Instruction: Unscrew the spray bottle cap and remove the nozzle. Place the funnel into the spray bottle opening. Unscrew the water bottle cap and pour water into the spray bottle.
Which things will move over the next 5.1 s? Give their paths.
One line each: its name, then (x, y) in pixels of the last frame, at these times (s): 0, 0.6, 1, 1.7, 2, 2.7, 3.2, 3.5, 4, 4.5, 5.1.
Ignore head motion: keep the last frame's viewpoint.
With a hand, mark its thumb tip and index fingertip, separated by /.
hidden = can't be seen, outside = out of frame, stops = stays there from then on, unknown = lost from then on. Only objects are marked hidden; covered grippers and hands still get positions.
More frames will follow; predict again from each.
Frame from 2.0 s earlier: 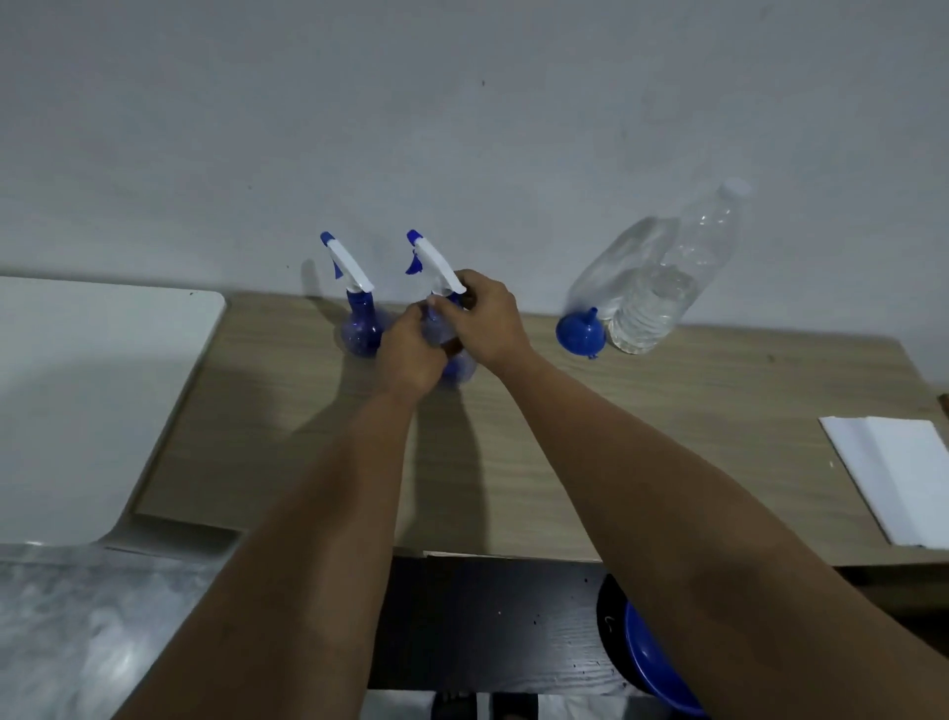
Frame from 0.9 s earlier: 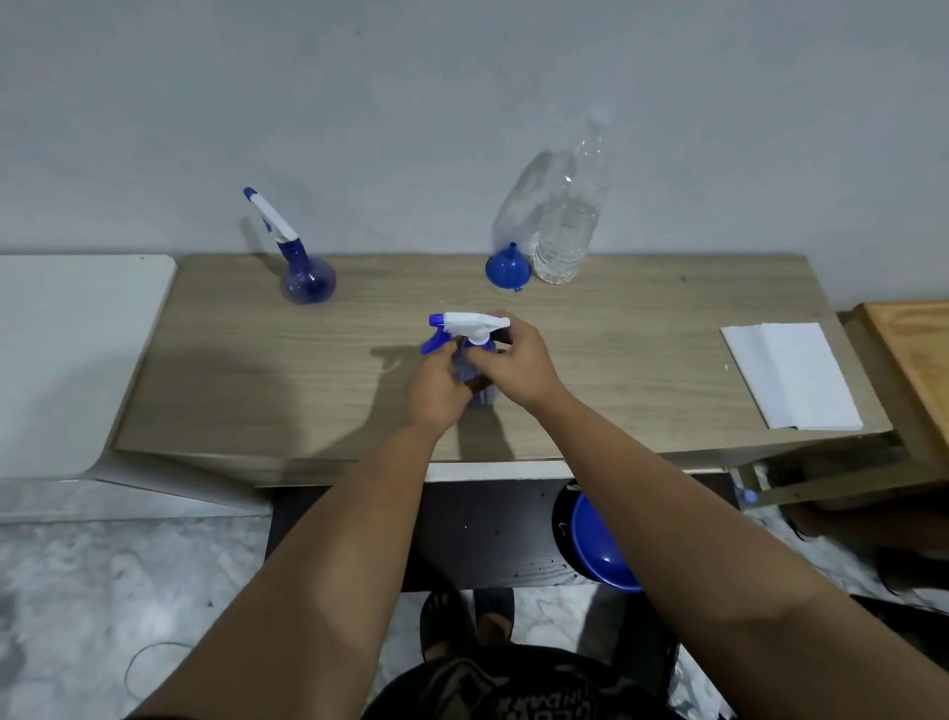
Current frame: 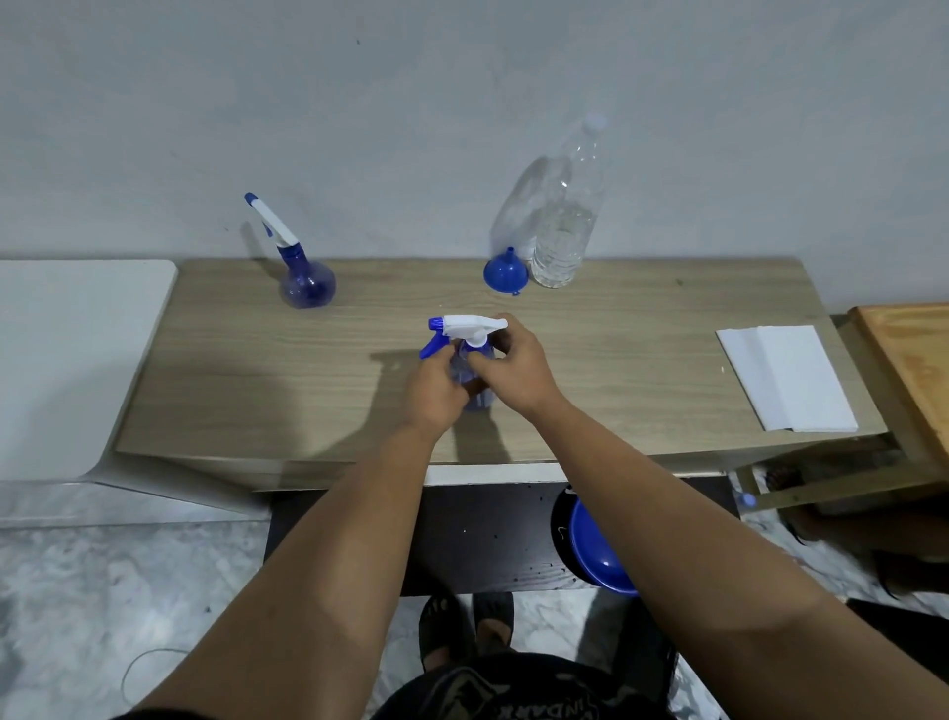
translucent blue conical spray bottle: (473, 377) (479, 374) (479, 375) (483, 370) (482, 366) (463, 291) (466, 304) (486, 333) (489, 348) (490, 346) (493, 336)
white and blue spray nozzle with tube: (466, 328) (483, 249) (543, 258) (555, 396) stops
blue plastic funnel: (506, 272) (506, 272) (506, 272) (506, 272) (506, 272) (506, 287) (506, 300) (501, 263) (487, 301) stops
left hand: (478, 380)/(472, 352) (490, 384)/(479, 347) (495, 385)/(474, 349) (493, 384)/(474, 346) (491, 381)/(474, 343) (473, 324)/(456, 290) (480, 333)/(459, 298) (500, 358)/(484, 326) (480, 360)/(474, 359) (495, 378)/(483, 347) (536, 206)/(513, 163)
right hand: (471, 360)/(477, 340) (476, 283)/(480, 282) (550, 280)/(556, 289) (569, 406)/(577, 398) (579, 384)/(591, 367) (501, 293)/(498, 265) (501, 312)/(516, 282) (483, 278)/(506, 239) (475, 336)/(497, 283) (471, 359)/(508, 269) (581, 127)/(609, 100)

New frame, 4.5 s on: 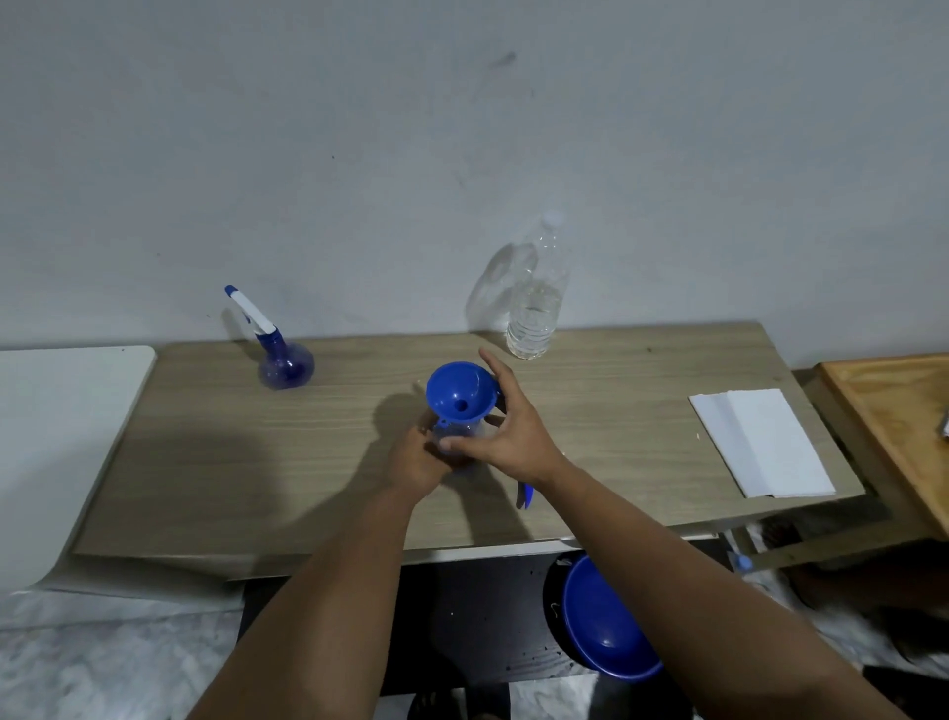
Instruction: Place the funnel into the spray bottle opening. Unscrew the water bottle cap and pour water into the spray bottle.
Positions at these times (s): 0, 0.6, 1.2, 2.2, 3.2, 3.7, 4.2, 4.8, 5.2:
clear plastic water bottle: (538, 292) (538, 292) (568, 341) (584, 382) (585, 375) (584, 378) (588, 372) (594, 358) (575, 433)
white water bottle cap: (553, 220) (553, 220) (597, 270) (614, 316) (634, 292) (636, 450) (627, 453) (616, 456) (616, 456)
left hand: (471, 460)/(459, 428) (503, 295)/(480, 255) (613, 325)/(567, 287) (626, 371)/(589, 340) (619, 368)/(583, 335) (616, 372)/(583, 341) (626, 364)/(594, 337) (553, 307)/(521, 293) (496, 441)/(447, 368)
right hand: (444, 447)/(478, 355) (539, 226)/(564, 201) (584, 277)/(594, 264) (599, 324)/(609, 314) (616, 304)/(618, 288) (622, 456)/(621, 449) (566, 389)/(604, 346) (571, 347)/(621, 296) (529, 418)/(551, 364)

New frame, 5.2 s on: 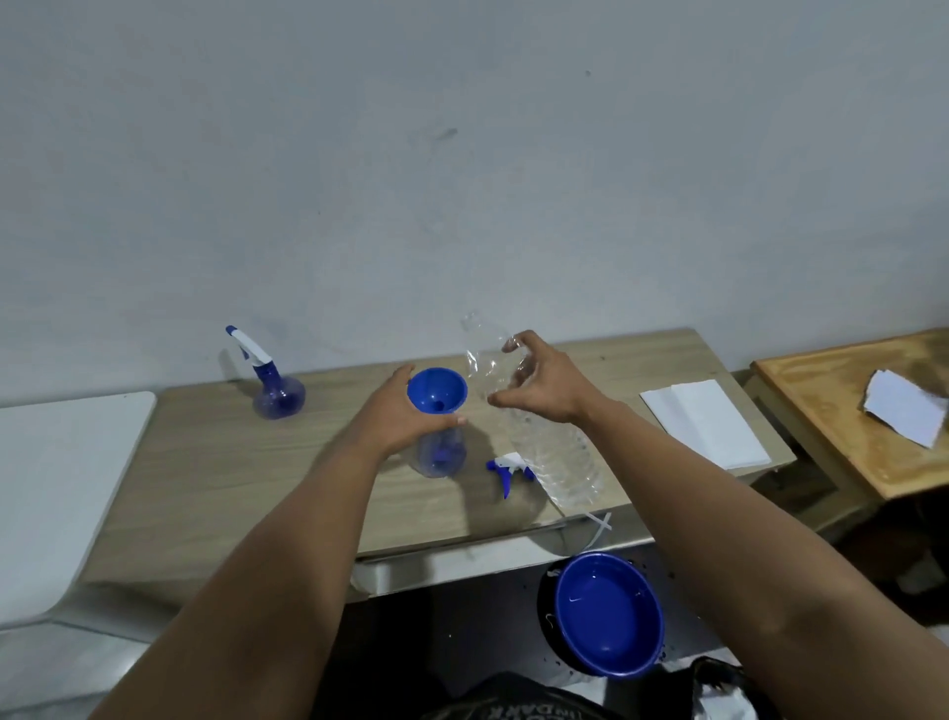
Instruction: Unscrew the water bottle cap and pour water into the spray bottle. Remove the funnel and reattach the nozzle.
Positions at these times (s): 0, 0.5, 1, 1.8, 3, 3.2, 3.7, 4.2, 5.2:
blue plastic funnel: (437, 392) (436, 392) (437, 392) (436, 392) (435, 392) (437, 393) (437, 393) (437, 393) (418, 395)
clear plastic water bottle: (534, 416) (548, 450) (550, 444) (551, 437) (549, 440) (550, 444) (535, 348) (513, 342) (509, 342)
left hand: (466, 421)/(422, 371) (460, 420)/(423, 379) (460, 418)/(427, 377) (460, 418)/(425, 374) (461, 418)/(426, 377) (460, 431)/(403, 370) (455, 454)/(437, 422) (457, 444)/(439, 422) (434, 453)/(438, 438)
right hand: (492, 400)/(506, 357) (503, 440)/(509, 393) (503, 436)/(507, 389) (501, 435)/(506, 383) (501, 439)/(505, 386) (502, 432)/(505, 380) (514, 336)/(548, 297) (491, 339)/(529, 308) (439, 428)/(416, 383)

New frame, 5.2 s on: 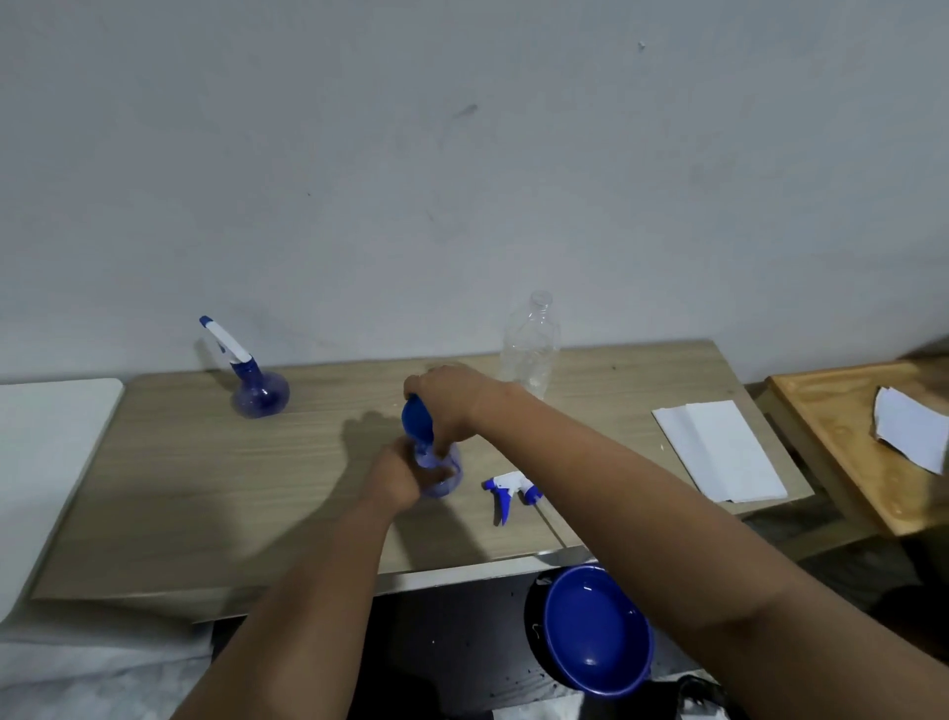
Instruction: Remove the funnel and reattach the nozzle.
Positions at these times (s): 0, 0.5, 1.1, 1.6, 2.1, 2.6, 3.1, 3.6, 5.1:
translucent blue conical spray bottle: (436, 469) (419, 467) (418, 463) (442, 480) (447, 486) (446, 489) (447, 492) (448, 491) (436, 498)
white and blue spray nozzle with tube: (510, 485) (510, 485) (510, 485) (508, 485) (514, 340) (452, 442) (446, 448) (445, 448) (413, 397)
blue plastic funnel: (418, 419) (473, 397) (450, 425) stops
left hand: (431, 475)/(436, 460) (436, 485)/(422, 447) (436, 482)/(421, 443) (456, 498)/(446, 459) (461, 503)/(449, 468) (458, 500)/(449, 471) (441, 498)/(446, 474) (431, 500)/(448, 464) (443, 544)/(424, 477)
right hand: (439, 455)/(415, 399) (458, 423)/(488, 386) (456, 444)/(470, 424) (534, 497)/(537, 491) (498, 360)/(502, 344) (450, 464)/(447, 443) (444, 479)/(451, 435) (450, 478)/(461, 461) (411, 431)/(378, 419)

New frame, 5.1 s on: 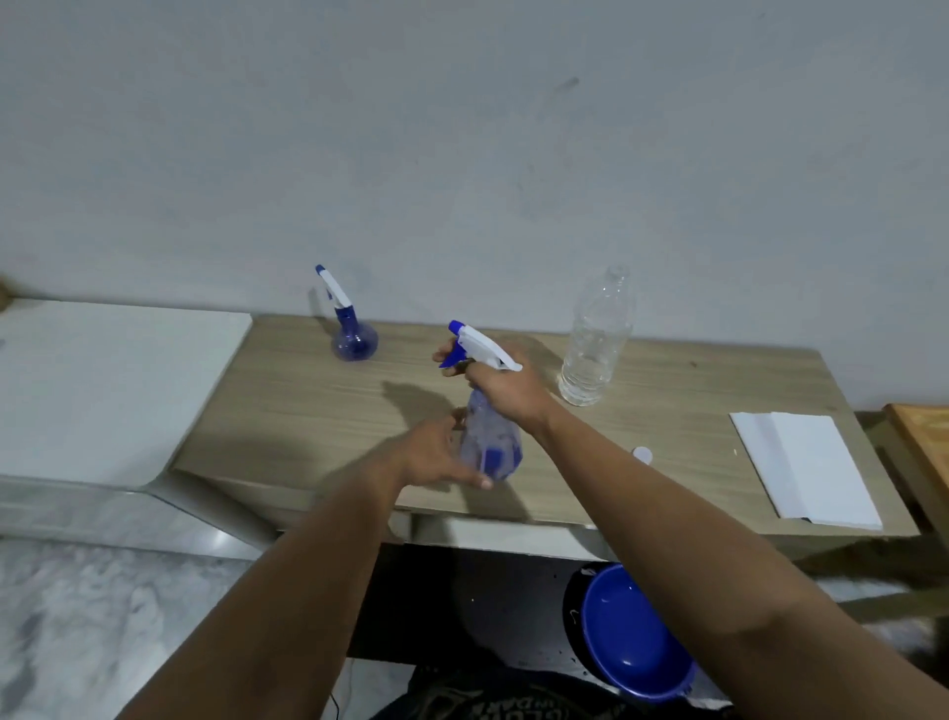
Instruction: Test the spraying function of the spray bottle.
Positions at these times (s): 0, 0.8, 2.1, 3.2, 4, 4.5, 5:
translucent blue conical spray bottle: (489, 438) (497, 554) (459, 540) (469, 547) (466, 542) (461, 537) (424, 396)
white and blue spray nozzle with tube: (482, 347) (450, 460) (429, 456) (422, 453) (419, 445) (410, 441) (411, 312)
left hand: (490, 483)/(482, 426) (389, 465)/(363, 424) (363, 459)/(336, 420) (364, 449)/(336, 413) (361, 449)/(334, 414) (356, 446)/(329, 412) (430, 423)/(418, 379)
right hand: (476, 376)/(448, 361) (451, 484)/(450, 485) (423, 474)/(425, 478) (421, 475)/(421, 477) (416, 466)/(421, 471) (415, 465)/(413, 467) (405, 337)/(397, 325)

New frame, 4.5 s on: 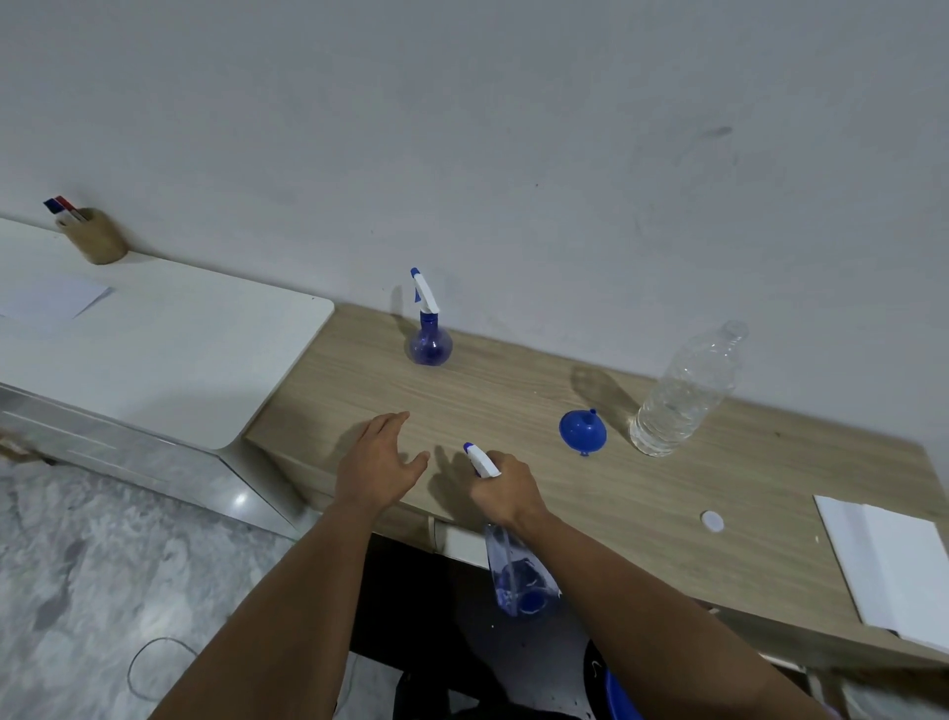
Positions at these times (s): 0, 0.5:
translucent blue conical spray bottle: (519, 570) (505, 418)
white and blue spray nozzle with tube: (480, 460) (507, 333)
left hand: (426, 454)/(405, 415) (507, 447)/(496, 399)
right hand: (482, 486)/(479, 487) (495, 356)/(491, 343)

